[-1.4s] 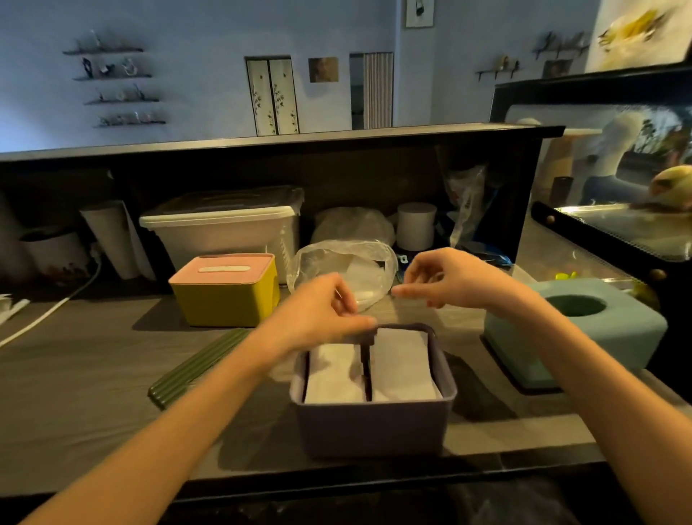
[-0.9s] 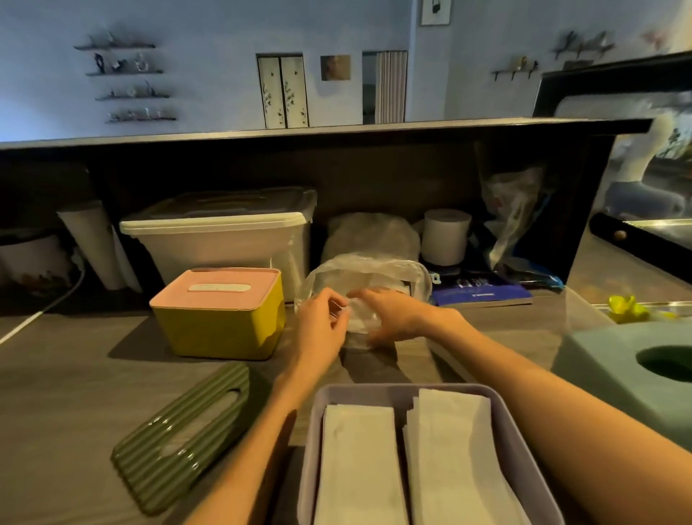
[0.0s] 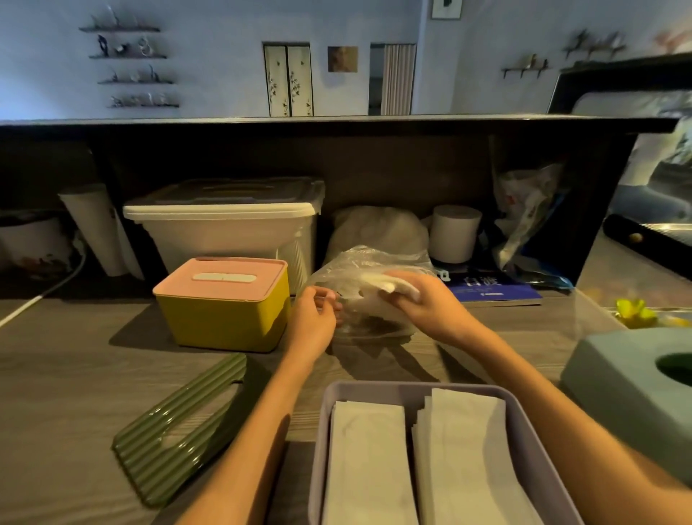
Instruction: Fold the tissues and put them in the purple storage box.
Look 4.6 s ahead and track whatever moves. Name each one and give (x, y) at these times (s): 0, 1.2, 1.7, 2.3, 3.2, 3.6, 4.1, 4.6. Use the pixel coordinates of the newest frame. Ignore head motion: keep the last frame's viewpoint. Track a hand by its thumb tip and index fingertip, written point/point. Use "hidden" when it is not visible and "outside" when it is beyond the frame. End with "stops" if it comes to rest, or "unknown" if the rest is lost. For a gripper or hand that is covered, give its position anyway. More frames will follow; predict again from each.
bunch of white tissues: (389, 286) (410, 314) (402, 319) (403, 308) (413, 322) (398, 327) (408, 324) (408, 328)
clear plastic bag: (370, 284) (385, 279) stops
left hand: (328, 291)/(334, 295) (385, 324)/(365, 309) (373, 307)/(370, 291) (351, 288)/(346, 282) (356, 284)/(351, 276) (378, 292)/(358, 281) (372, 287)/(366, 277) (361, 280)/(362, 277)
right hand: (383, 293)/(370, 282) (452, 265)/(453, 257) (401, 305)/(407, 299) (421, 287)/(418, 274) (415, 271)/(401, 306) (371, 331)/(382, 318) (396, 309)/(402, 319) (393, 317)/(398, 323)

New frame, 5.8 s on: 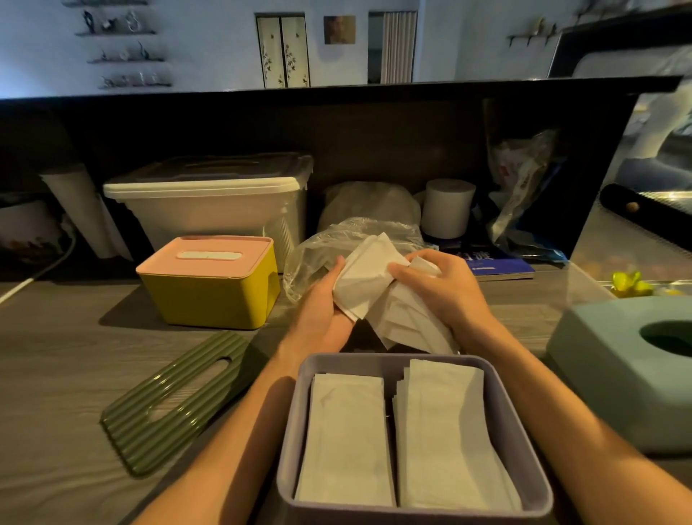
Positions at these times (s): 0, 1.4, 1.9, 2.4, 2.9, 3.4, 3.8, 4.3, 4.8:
bunch of white tissues: (387, 290) (401, 291) (400, 301) (395, 287) (380, 283) (384, 282) (382, 286) (395, 301) (399, 304)
left hand: (343, 257)/(363, 259) (352, 274)/(361, 270) (377, 304)/(374, 285) (401, 300)/(389, 276) (378, 275)/(350, 253) (343, 264)/(348, 270) (357, 268)/(343, 256) (353, 291)/(357, 290) (377, 295)/(384, 293)
right hand: (391, 261)/(397, 265) (406, 258)/(405, 263) (396, 259)/(393, 259) (410, 239)/(412, 241) (389, 262)/(403, 255) (392, 269)/(392, 247) (400, 265)/(406, 257) (395, 289)/(395, 264) (400, 276)/(397, 261)

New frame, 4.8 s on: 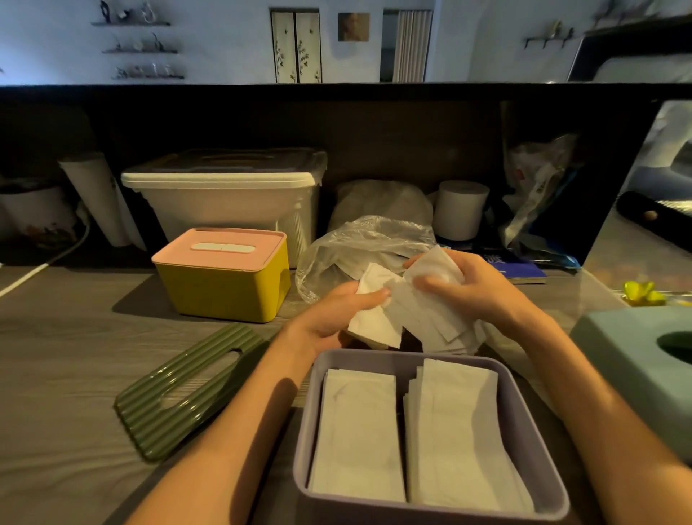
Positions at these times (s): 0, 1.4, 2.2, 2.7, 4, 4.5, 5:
bunch of white tissues: (411, 303) (397, 293) (396, 290) (399, 297) (406, 298) (395, 289) (396, 293)
left hand: (388, 294)/(395, 292) (377, 259)/(383, 257) (369, 255)/(375, 261) (358, 262)/(384, 266) (411, 313)/(408, 293) (394, 277)/(391, 273) (385, 277)/(390, 277)
right hand: (413, 275)/(411, 260) (400, 269)/(419, 265) (401, 268)/(415, 262) (395, 277)/(403, 273) (413, 252)/(422, 244) (423, 249)/(428, 241) (421, 259)/(428, 236)

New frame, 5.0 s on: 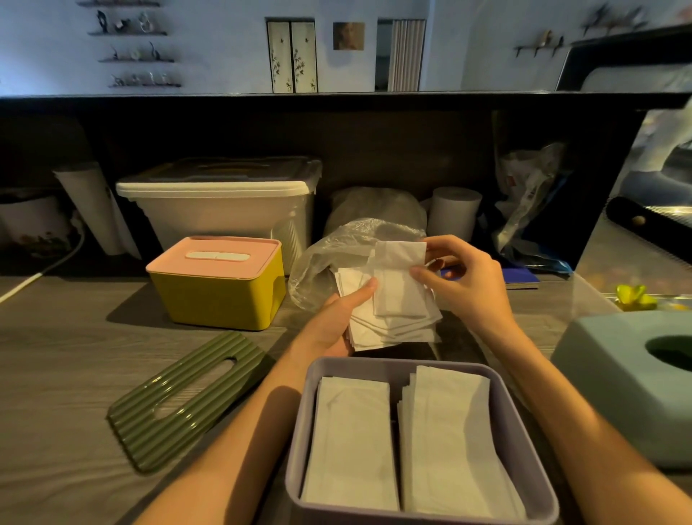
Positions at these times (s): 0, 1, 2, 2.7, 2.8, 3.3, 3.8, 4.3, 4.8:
bunch of white tissues: (390, 300) (393, 296) (381, 278) (391, 273) (388, 279) (393, 279) (392, 293) (390, 303) (381, 310)
left hand: (379, 284)/(384, 284) (360, 255)/(386, 279) (361, 274)/(357, 270) (353, 263)/(354, 262) (349, 264)/(347, 264) (371, 254)/(365, 251) (362, 266)/(384, 281) (360, 258)/(392, 278) (359, 254)/(397, 282)
right hand: (414, 266)/(421, 243) (421, 251)/(419, 245) (444, 236)/(441, 224) (426, 247)/(420, 236) (424, 249)/(416, 237) (426, 253)/(412, 251) (402, 265)/(394, 262) (397, 274)/(407, 260) (388, 280)/(399, 264)

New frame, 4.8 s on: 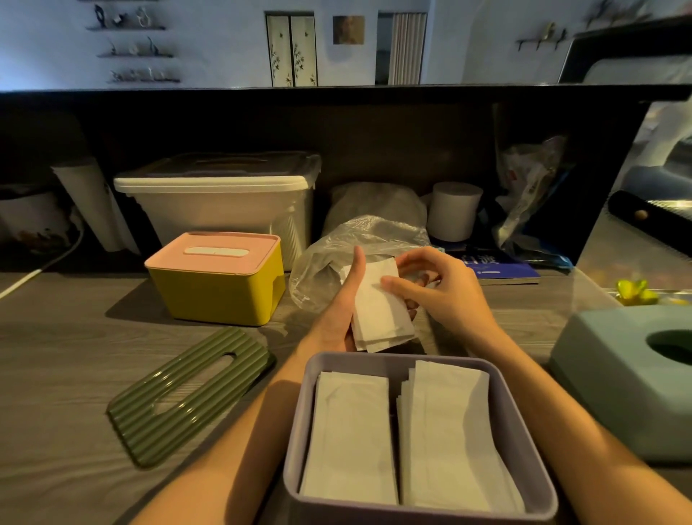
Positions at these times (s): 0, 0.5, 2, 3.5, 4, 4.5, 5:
bunch of white tissues: (381, 305) (381, 296) (378, 304) (382, 279) (364, 351) (356, 400) (357, 403)
left hand: (358, 249)/(396, 277) (379, 308)/(365, 282) (361, 274)/(363, 284) (377, 277)/(361, 268) (361, 381)/(338, 342) (318, 455)/(297, 403) (362, 465)/(358, 381)
right hand: (387, 275)/(398, 259) (405, 290)/(399, 274) (376, 321)/(379, 266) (415, 262)/(410, 263) (370, 352)/(371, 344) (352, 410)/(378, 401) (369, 412)/(392, 410)

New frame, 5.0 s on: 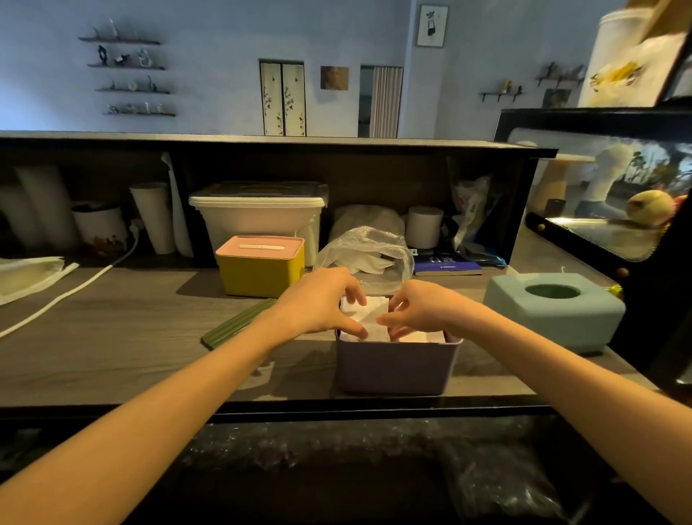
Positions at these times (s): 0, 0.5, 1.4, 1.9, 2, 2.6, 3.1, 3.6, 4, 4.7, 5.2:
small stack of white tissues: hidden hidden (351, 269) (349, 267) (349, 266) (360, 264) (347, 251) (347, 259) (378, 276) (379, 281) (381, 285)
clear plastic bag: (365, 258) (365, 258) (367, 254) (363, 246) (363, 245) (381, 226) stops
left hand: (372, 333)/(367, 301) (360, 267)/(359, 265) (353, 278)/(340, 242) (345, 279)/(337, 250) (344, 279)/(337, 251) (351, 264)/(353, 256) (342, 239)/(338, 238) (342, 236)/(361, 243) (369, 238)/(387, 258) (374, 289)/(371, 275) (372, 263)/(374, 273)
right hand: (373, 319)/(385, 326) (396, 267)/(394, 268) (357, 272)/(352, 253) (358, 268)/(356, 272) (358, 264)/(356, 269) (369, 277)/(367, 260) (386, 280)/(379, 262) (395, 267)/(388, 260) (383, 261)/(387, 254) (396, 284)/(392, 275) (385, 290)/(386, 260)

